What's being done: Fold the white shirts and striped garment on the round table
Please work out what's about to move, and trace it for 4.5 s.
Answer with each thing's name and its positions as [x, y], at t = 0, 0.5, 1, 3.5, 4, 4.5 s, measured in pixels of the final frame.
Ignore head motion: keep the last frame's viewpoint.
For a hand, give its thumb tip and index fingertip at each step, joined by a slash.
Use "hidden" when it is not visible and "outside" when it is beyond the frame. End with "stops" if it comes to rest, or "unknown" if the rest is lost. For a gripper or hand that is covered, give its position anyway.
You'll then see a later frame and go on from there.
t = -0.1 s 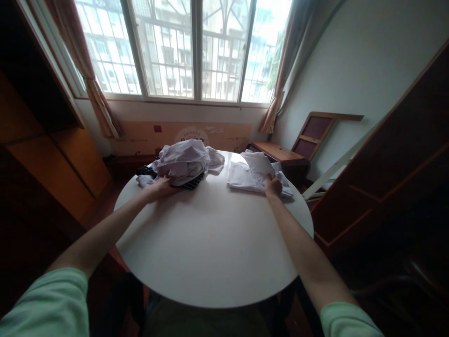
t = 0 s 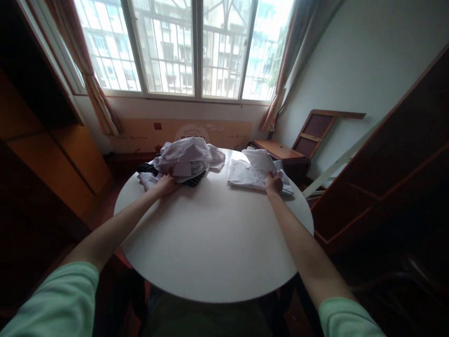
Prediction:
white button-up shirt: [262, 166] [272, 157] [221, 189] [215, 200] stops
left hand: [180, 185]/[179, 177] [189, 177]/[189, 172] [182, 170]/[188, 177] [188, 181]/[186, 184] [188, 181]/[188, 183] [201, 177]/[202, 172]
right hand: [271, 174]/[272, 175] [281, 171]/[283, 171] [221, 195]/[221, 194] unknown

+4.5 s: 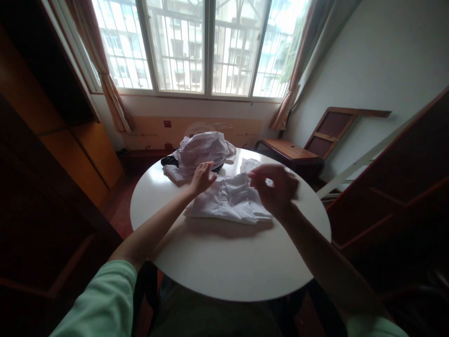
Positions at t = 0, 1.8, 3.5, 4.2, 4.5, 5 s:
left hand: [213, 175]/[214, 170] [225, 189]/[222, 191] [228, 189]/[226, 190] stops

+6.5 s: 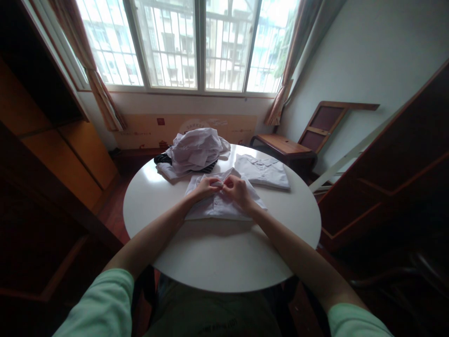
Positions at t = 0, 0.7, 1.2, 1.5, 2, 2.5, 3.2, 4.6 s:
white button-up shirt: [223, 198] [222, 196] [223, 194] [225, 187] [223, 185] [224, 185] [224, 184] [222, 199]
left hand: [220, 189]/[222, 189] [217, 177]/[217, 174] [214, 171]/[213, 170] [216, 177]/[220, 172] [219, 186]/[217, 187] [219, 188]/[218, 188] [221, 188]/[220, 189] [202, 163]/[202, 163]
right hand: [223, 186]/[225, 187] [233, 180]/[234, 180] [216, 200]/[219, 200] [219, 189]/[221, 194] [220, 184]/[221, 187] [221, 184]/[221, 188] [221, 183]/[223, 187] [224, 160]/[224, 158]

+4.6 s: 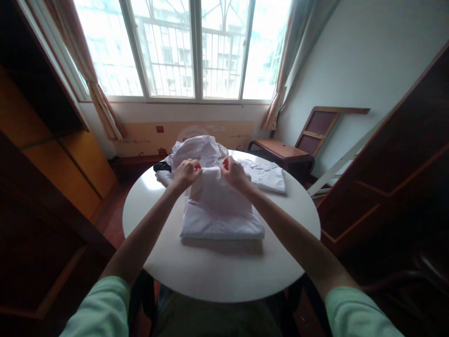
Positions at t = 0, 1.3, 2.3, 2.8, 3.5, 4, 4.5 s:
white button-up shirt: [221, 204] [221, 205] [219, 198] [221, 196] [221, 190] stops
left hand: [201, 169]/[200, 169] [215, 188]/[219, 189] [204, 175]/[206, 176] [206, 177]/[207, 176] [219, 192]/[218, 189] [216, 189]/[215, 192] [218, 189]/[215, 192]
right hand: [222, 165]/[222, 163] [220, 188]/[219, 191] [232, 177]/[232, 180] [202, 213]/[208, 214] [219, 188]/[218, 185] [218, 189]/[219, 187] [219, 186]/[224, 185]

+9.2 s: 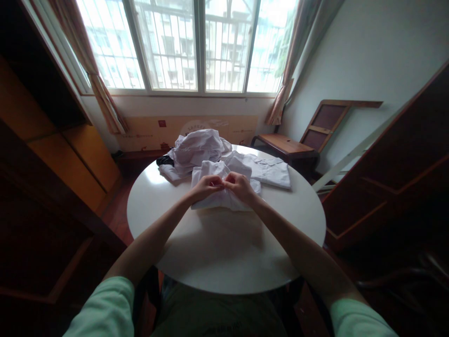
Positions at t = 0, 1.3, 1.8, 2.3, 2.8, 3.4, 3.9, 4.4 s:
white button-up shirt: [224, 187] [224, 180] [222, 171] [228, 176] [233, 171] [228, 178] [225, 182] [225, 182]
left hand: [225, 188]/[222, 189] [213, 166]/[208, 169] [188, 156]/[195, 159] [215, 170]/[207, 174] [212, 166]/[208, 172] [226, 183]/[225, 176] [222, 180]/[223, 180] [220, 179]/[225, 182]
right hand: [223, 182]/[226, 184] [217, 185]/[220, 182] [241, 164]/[241, 165] [247, 165]/[246, 166] [233, 175]/[235, 174] [231, 176]/[228, 177] [226, 181]/[224, 184] [228, 180]/[226, 182]

